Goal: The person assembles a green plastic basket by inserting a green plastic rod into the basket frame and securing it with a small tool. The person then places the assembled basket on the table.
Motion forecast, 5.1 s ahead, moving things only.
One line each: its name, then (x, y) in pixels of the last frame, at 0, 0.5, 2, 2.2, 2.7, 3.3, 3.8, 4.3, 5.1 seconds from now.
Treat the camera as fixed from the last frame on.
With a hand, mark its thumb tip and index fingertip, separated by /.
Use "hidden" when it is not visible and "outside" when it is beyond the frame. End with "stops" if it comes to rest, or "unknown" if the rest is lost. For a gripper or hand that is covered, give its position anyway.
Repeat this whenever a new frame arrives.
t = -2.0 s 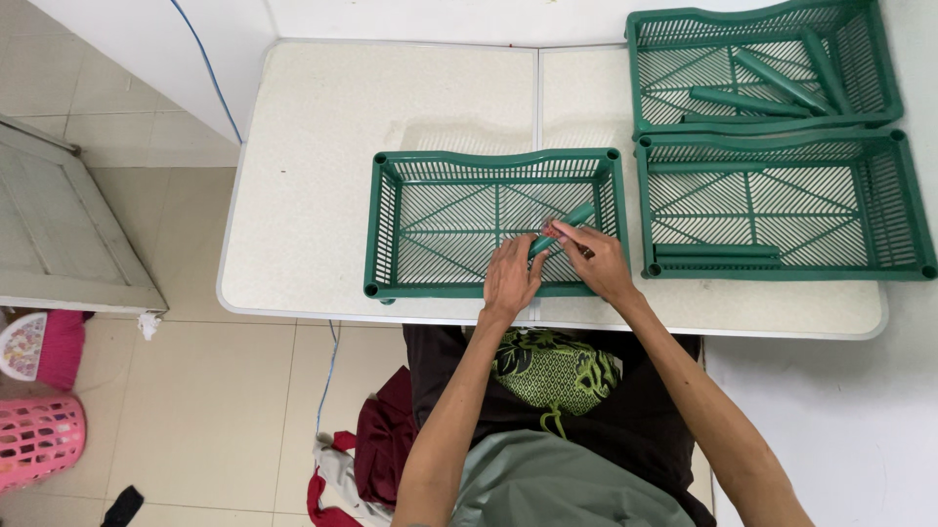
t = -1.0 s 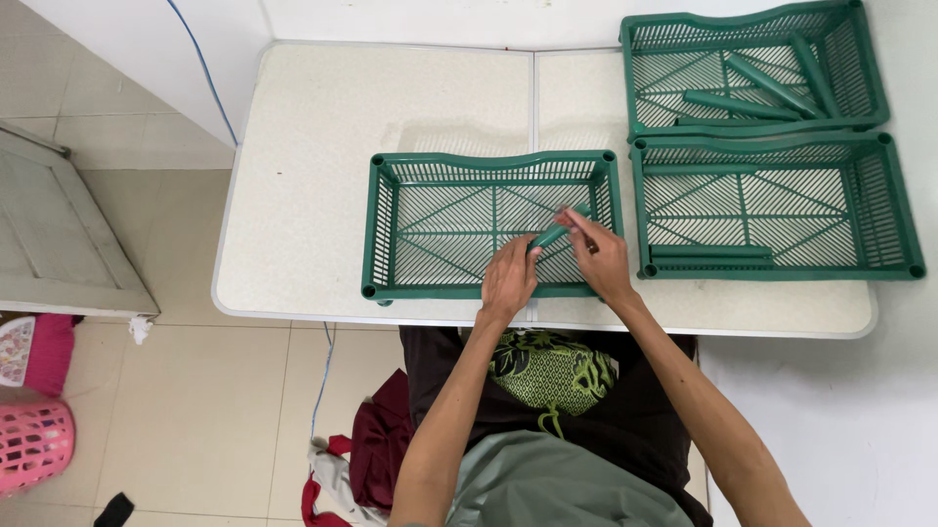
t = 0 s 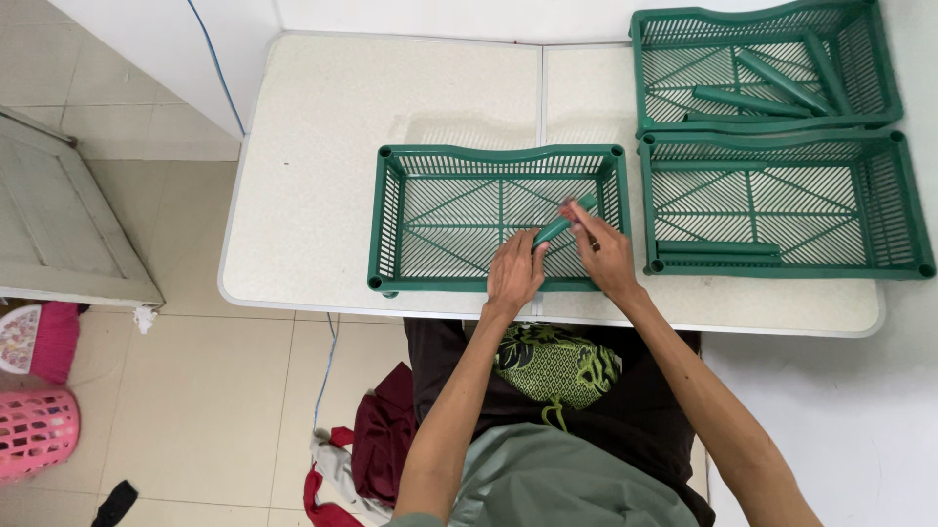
small reddish patterned cloth: (569, 211) (552, 227) (578, 208) (554, 234) (549, 232) (564, 218) (571, 212) (576, 208) (552, 228)
right hand: (575, 227)/(572, 203) (563, 241)/(556, 217) (582, 222)/(583, 198) (561, 242)/(554, 220) (560, 244)/(552, 221) (571, 228)/(568, 207) (579, 223)/(577, 202) (581, 219)/(583, 197) (562, 239)/(556, 217)

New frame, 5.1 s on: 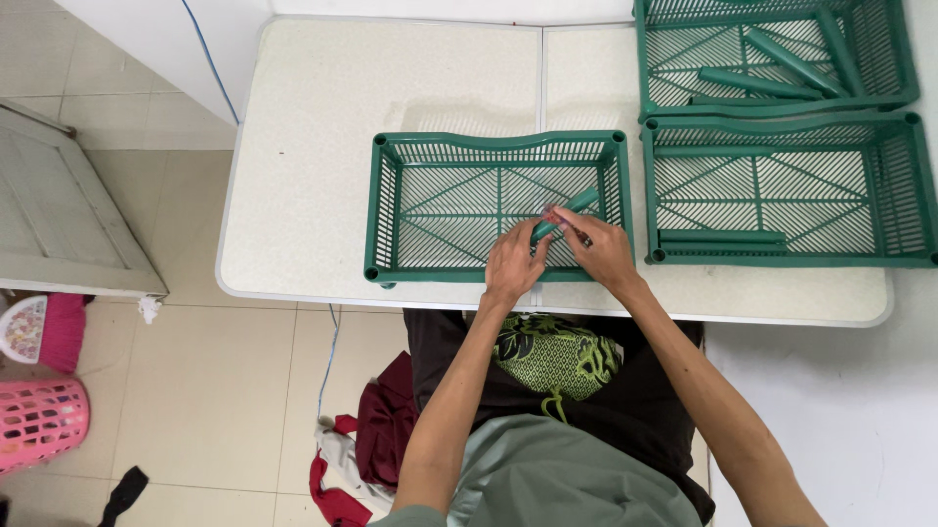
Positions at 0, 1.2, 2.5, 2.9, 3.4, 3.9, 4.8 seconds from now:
small reddish patterned cloth: (553, 217) (559, 211) (561, 207) (562, 207) (579, 194) (574, 198) (555, 214)
right hand: (564, 228)/(558, 205) (568, 221)/(563, 201) (572, 220)/(566, 196) (571, 219)/(566, 196) (585, 203)/(584, 180) (581, 211)/(577, 187) (563, 227)/(556, 204)

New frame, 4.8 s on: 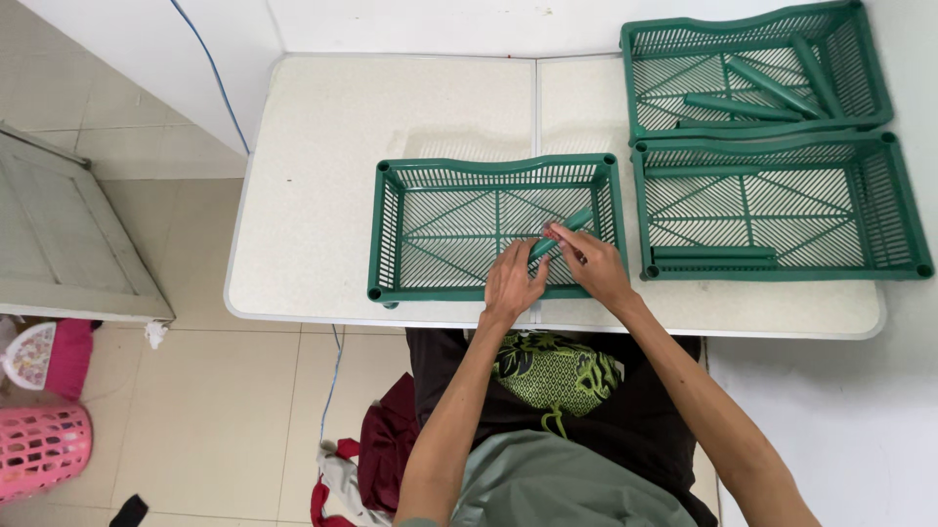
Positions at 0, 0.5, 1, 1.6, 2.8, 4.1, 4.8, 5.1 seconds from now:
small reddish patterned cloth: (553, 233) (564, 220) (578, 211) (547, 236) (561, 227) (551, 233) (568, 218) (559, 226)
right hand: (561, 245)/(553, 223) (571, 232)/(566, 211) (582, 219)/(579, 198) (557, 246)/(550, 224) (569, 238)/(564, 217) (563, 245)/(555, 223) (574, 232)/(570, 207) (569, 236)/(565, 214)

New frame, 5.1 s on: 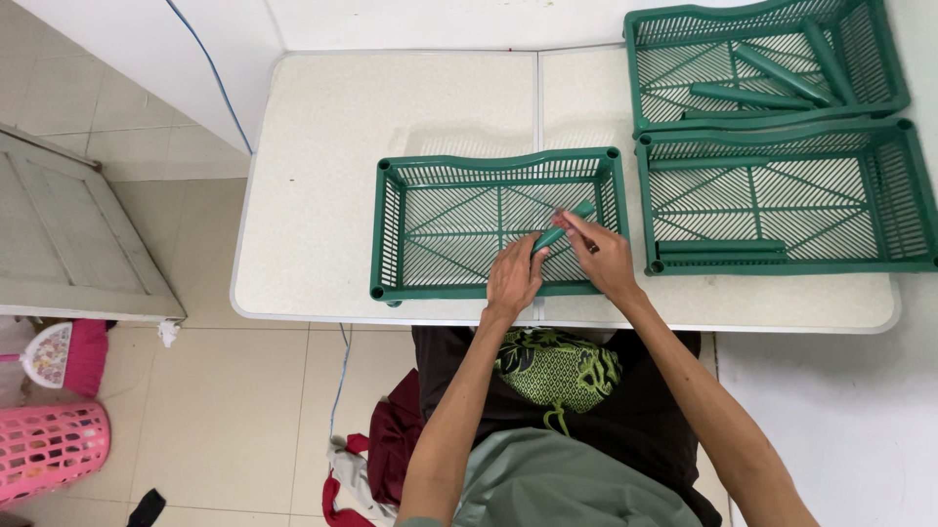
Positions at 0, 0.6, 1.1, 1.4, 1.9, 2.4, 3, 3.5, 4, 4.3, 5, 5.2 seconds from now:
small reddish patterned cloth: (561, 221) (582, 208) (560, 224) (579, 208) (578, 211) (555, 226) (572, 214) (578, 210) (585, 209) (551, 233) (570, 219) (562, 224)
right hand: (571, 231)/(567, 208) (585, 219)/(584, 197) (568, 236)/(563, 212) (582, 218)/(581, 196) (583, 224)/(580, 201) (563, 239)/(557, 215) (577, 225)/(574, 203) (582, 223)/(581, 201) (588, 220)/(589, 200) (562, 244)/(555, 222) (575, 230)/(571, 207) (569, 234)/(566, 212)

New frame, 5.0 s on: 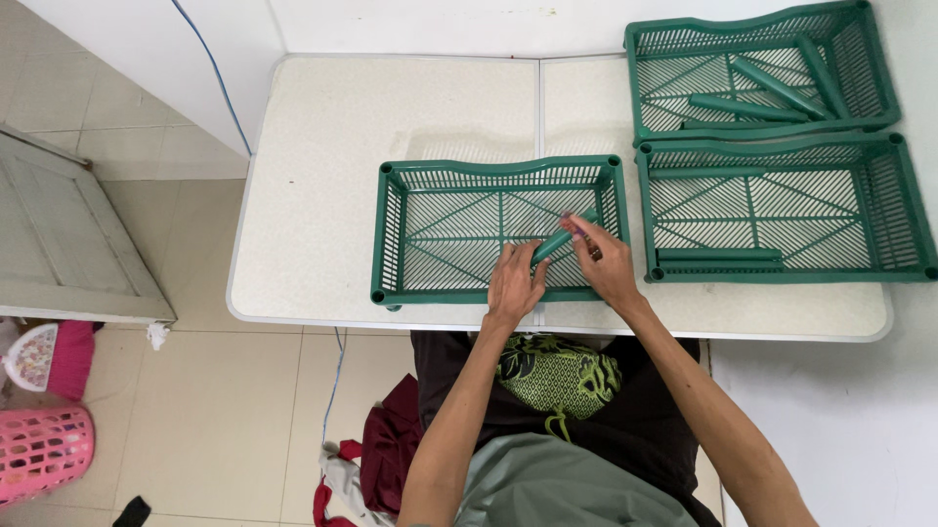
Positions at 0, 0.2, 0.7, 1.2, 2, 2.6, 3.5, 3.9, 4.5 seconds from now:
small reddish patterned cloth: (570, 225) (562, 230) (584, 213) (571, 222) (575, 217) (548, 240) (560, 227) (563, 223) (574, 217)
right hand: (575, 237)/(571, 214) (569, 240)/(566, 219) (587, 227)/(587, 205) (577, 234)/(572, 214) (583, 230)/(579, 206) (561, 251)/(552, 228) (569, 238)/(563, 215) (571, 235)/(565, 210) (579, 230)/(576, 206)

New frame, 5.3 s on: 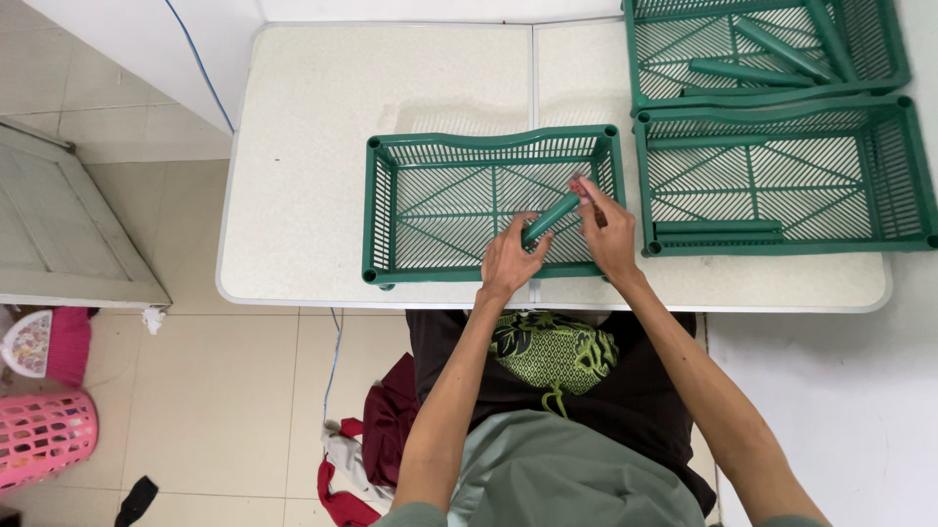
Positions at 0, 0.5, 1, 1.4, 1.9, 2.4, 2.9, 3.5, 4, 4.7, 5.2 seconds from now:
green plastic rod: (554, 214) (557, 206) (559, 205) (558, 211) (557, 213) (558, 212) (560, 210) (547, 202) (537, 186) (668, 199) (687, 202)
small reddish patterned cloth: (579, 186) (546, 212) (549, 211) (553, 207) (580, 189) (551, 215) (545, 222) (581, 192) (563, 210) (560, 200) (560, 200)
left hand: (545, 238)/(531, 224) (543, 228)/(532, 222) (537, 226)/(534, 220) (541, 228)/(534, 223) (546, 236)/(532, 227) (547, 230)/(533, 225) (544, 233)/(528, 230) (537, 225)/(527, 226) (531, 219)/(527, 199) (579, 285)/(575, 259) (582, 258)/(581, 243)
right hand: (582, 200)/(582, 176) (556, 225)/(548, 199) (561, 220)/(553, 198) (563, 219)/(557, 196) (583, 200)/(581, 175) (560, 226)/(551, 204) (555, 233)/(544, 210) (584, 205)/(583, 177) (578, 205)/(574, 198) (668, 193)/(655, 195) (692, 194)/(678, 193)

